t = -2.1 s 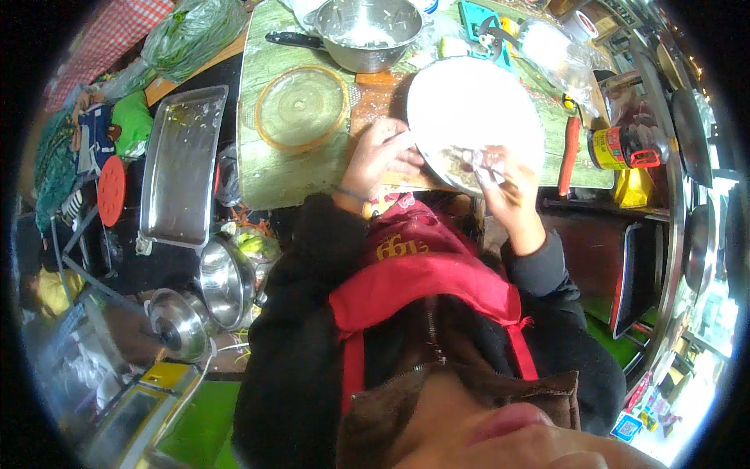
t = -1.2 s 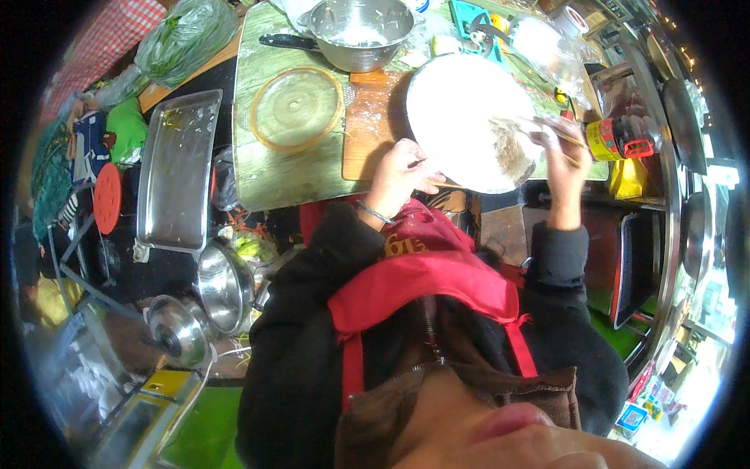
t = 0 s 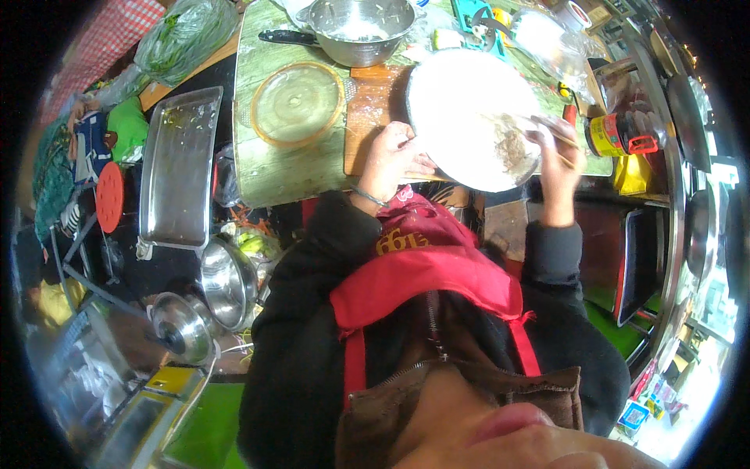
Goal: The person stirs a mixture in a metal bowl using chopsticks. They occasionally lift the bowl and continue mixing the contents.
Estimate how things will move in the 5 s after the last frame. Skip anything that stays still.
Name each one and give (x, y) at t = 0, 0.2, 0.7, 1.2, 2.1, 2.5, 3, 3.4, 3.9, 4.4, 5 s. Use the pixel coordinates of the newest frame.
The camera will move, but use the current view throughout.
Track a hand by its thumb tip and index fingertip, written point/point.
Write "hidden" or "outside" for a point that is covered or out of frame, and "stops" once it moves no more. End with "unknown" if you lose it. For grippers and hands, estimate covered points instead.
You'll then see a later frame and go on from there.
pair of wooden chopsticks: (539, 132) (549, 169) (547, 148) (525, 126) (554, 88) (575, 114) (588, 134) (527, 127) (515, 85) (548, 91) (557, 113)
left hand: (421, 141)/(415, 139) (428, 159)/(428, 157) (415, 139)/(412, 138) (420, 140)/(417, 142) (484, 91)/(503, 72) (495, 101)/(509, 90) (459, 97)/(465, 89) (421, 97)/(426, 89) (409, 86)/(406, 74) (397, 85)/(391, 70) (398, 85)/(390, 69)
right hand: (539, 129)/(544, 118) (548, 171)/(553, 159) (546, 143)/(551, 130) (521, 122)/(523, 111) (554, 82)/(551, 66) (579, 104)/(578, 87) (595, 127)/(596, 116) (535, 120)/(536, 107) (523, 82)/(519, 74) (557, 90)/(553, 78) (568, 107)/(565, 94)

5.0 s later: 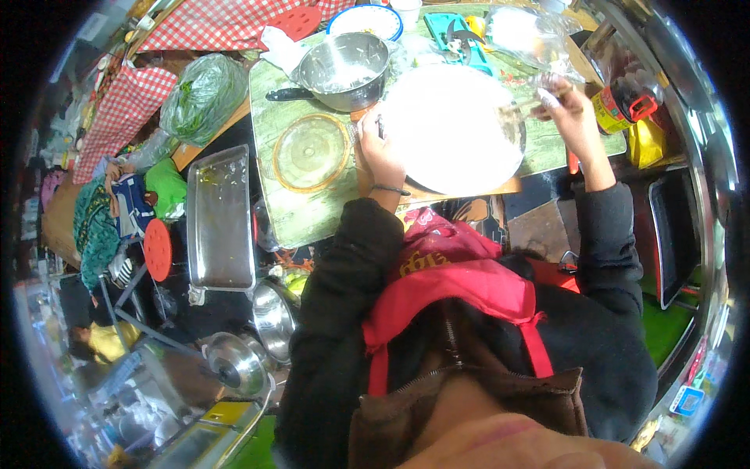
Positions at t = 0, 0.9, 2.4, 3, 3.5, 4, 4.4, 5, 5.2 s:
large metal mixing bowl: (452, 129) (452, 129) (450, 129) (450, 129) (451, 129) (452, 127) (477, 117) (443, 130) (449, 122)
pair of wooden chopsticks: (533, 103) (502, 156) (443, 108) (501, 126) (446, 49) (508, 150) (440, 156) (388, 119) (393, 104)
left hand: (389, 119)/(378, 107) (387, 120)/(377, 107) (390, 123)/(381, 111) (387, 121)/(380, 110) (385, 123)/(374, 111) (392, 120)/(383, 105) (444, 145)/(450, 134) (372, 124)/(372, 112) (381, 105)/(379, 99)
right hand: (541, 94)/(536, 82) (507, 166)/(501, 156) (445, 107)/(442, 93) (504, 127)/(501, 116) (448, 31)/(447, 26) (508, 148)/(505, 132) (462, 162)/(463, 139) (513, 142)/(515, 130) (519, 94)/(519, 82)

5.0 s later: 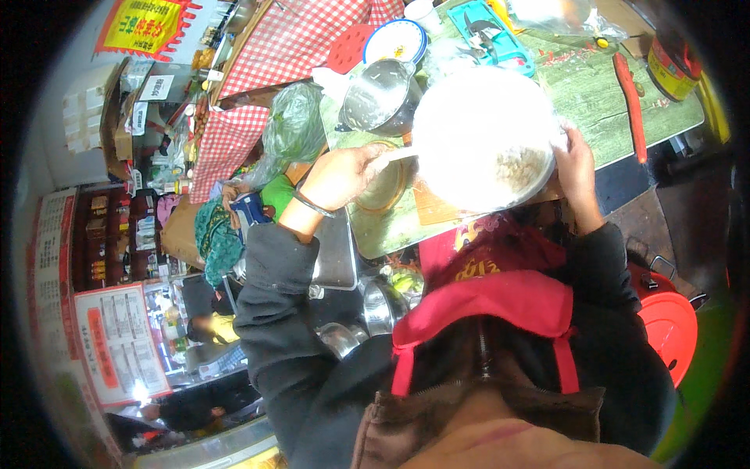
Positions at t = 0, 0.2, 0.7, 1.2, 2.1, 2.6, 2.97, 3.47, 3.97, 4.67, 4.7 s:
large metal mixing bowl: (484, 138) (489, 128) (487, 127) (485, 121) (485, 125) (479, 130) (485, 130) (481, 131) (480, 131) (476, 136) (476, 137)
pair of wooden chopsticks: (398, 154) (401, 138) (399, 132) (418, 77) (428, 103) (423, 176) (448, 114) (437, 176) (413, 144) (416, 152) (421, 160)
left hand: (380, 165)/(385, 150) (386, 144)/(389, 136) (378, 137)/(390, 125) (398, 84)/(407, 75) (419, 103)/(421, 98) (405, 176)/(410, 169) (445, 122)/(450, 113) (416, 189)/(435, 177) (401, 150)/(409, 140) (407, 159)/(418, 149) (412, 164)/(425, 154)
right hand: (557, 138)/(559, 121) (546, 77)/(545, 62) (555, 131)/(560, 109) (548, 120)/(553, 102) (546, 122)/(553, 100) (545, 123)/(551, 101) (547, 124)/(548, 102) (546, 130)/(550, 105) (547, 127)/(550, 106) (544, 130)/(547, 110) (543, 131)/(546, 112)

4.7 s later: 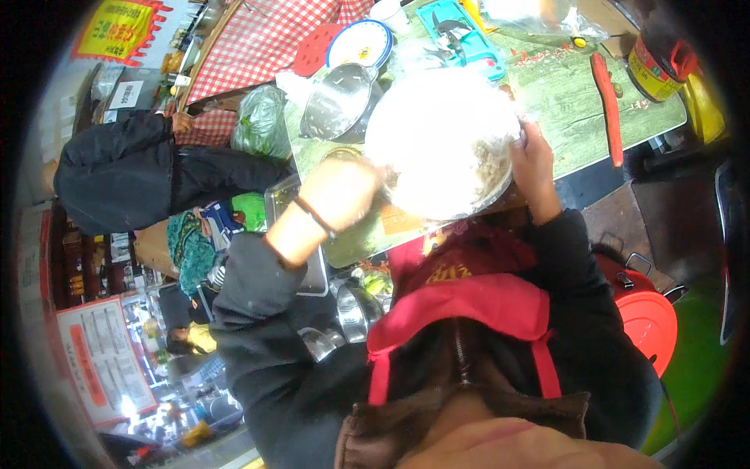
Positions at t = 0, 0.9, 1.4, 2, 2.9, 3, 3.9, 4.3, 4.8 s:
large metal mixing bowl: (442, 144) (418, 151) (422, 156) (443, 146) (451, 148) (453, 148) (451, 143) (443, 145) (447, 139)
pair of wooden chopsticks: (384, 174) (459, 173) (508, 136) (467, 120) (430, 62) (444, 58) (412, 107) (490, 136) (445, 150)
left hand: (375, 178)/(389, 166) (408, 182)/(419, 156) (360, 160)/(352, 146) (382, 135)/(380, 124) (394, 128)/(393, 118) (394, 128)/(393, 119) (391, 140)/(390, 131) stops
right hand: (513, 136)/(517, 116) (476, 162)/(467, 130) (505, 141)/(504, 126) (484, 108)/(477, 102) (429, 37)/(417, 44) (458, 34)/(445, 40) (413, 103)/(410, 101) (510, 125)/(501, 131) (454, 152)/(446, 147)

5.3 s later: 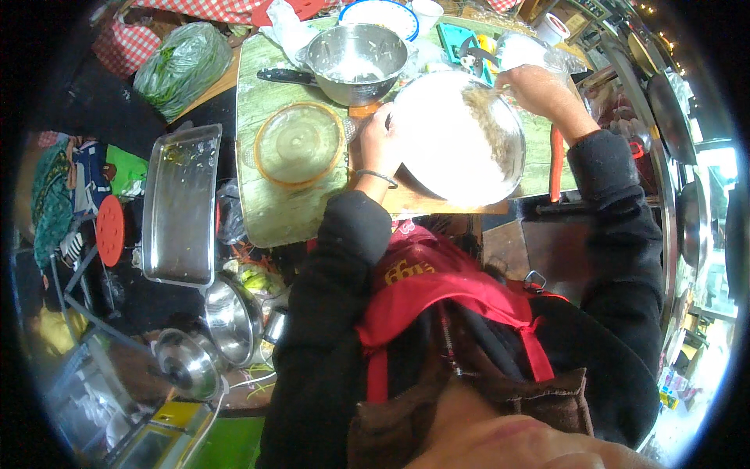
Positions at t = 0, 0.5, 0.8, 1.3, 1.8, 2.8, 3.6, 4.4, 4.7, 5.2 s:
pair of wooden chopsticks: (497, 89) (515, 152) (488, 122) (507, 119) (535, 161) (506, 167) (521, 98) (487, 113) (483, 127) (500, 197)
left hand: (395, 117)/(392, 107) (396, 117)/(392, 107) (396, 117)/(392, 108) (394, 118)/(392, 109) (394, 119)/(391, 109) (395, 116)/(394, 108) (395, 116)/(393, 108) (430, 184)/(427, 180) (415, 170)/(412, 161) (421, 175)/(418, 169)
right hand: (513, 87)/(499, 82) (526, 154)/(523, 148) (498, 128)/(486, 120) (520, 121)/(510, 113) (565, 164)/(551, 157) (517, 175)/(506, 170) (536, 97)/(528, 92) (485, 112)/(482, 101) (466, 120)/(466, 104) (495, 196)/(492, 190)

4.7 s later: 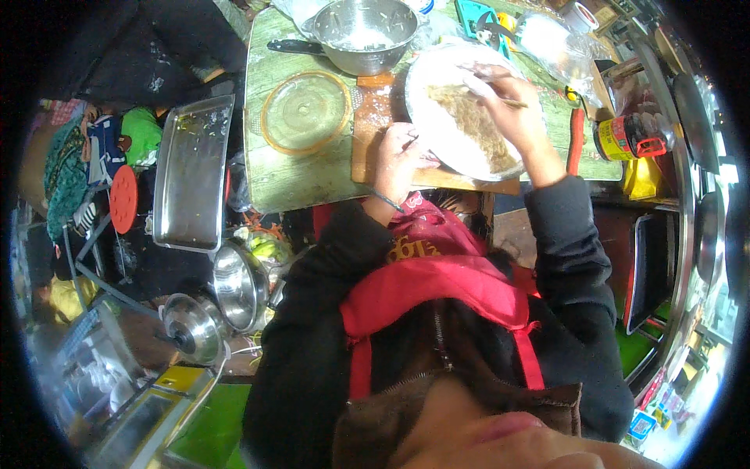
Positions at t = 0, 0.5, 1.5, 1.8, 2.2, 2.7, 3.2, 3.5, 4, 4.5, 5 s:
pair of wooden chopsticks: (492, 98) (509, 174) (566, 162) (549, 118) (520, 148) (502, 142) (506, 143) (560, 153) (563, 131) (559, 140) (554, 133)
left hand: (422, 140)/(419, 132) (428, 147)/(426, 140) (427, 142)/(425, 136) (428, 140)/(424, 137) (427, 141)/(424, 137) (430, 140)/(425, 135) (440, 159)/(440, 149) (442, 172)/(451, 174) (414, 132)/(415, 129) (433, 165)/(439, 158) (442, 174)/(448, 169)
right hand: (474, 90)/(474, 75) (503, 172)/(500, 167) (558, 157)/(557, 147) (537, 114)/(537, 99) (511, 146)/(507, 135) (500, 144)/(498, 139) (496, 138)/(494, 128) (554, 145)/(556, 132) (570, 125)/(573, 115) (559, 134)/(563, 121) (557, 121)/(561, 110)

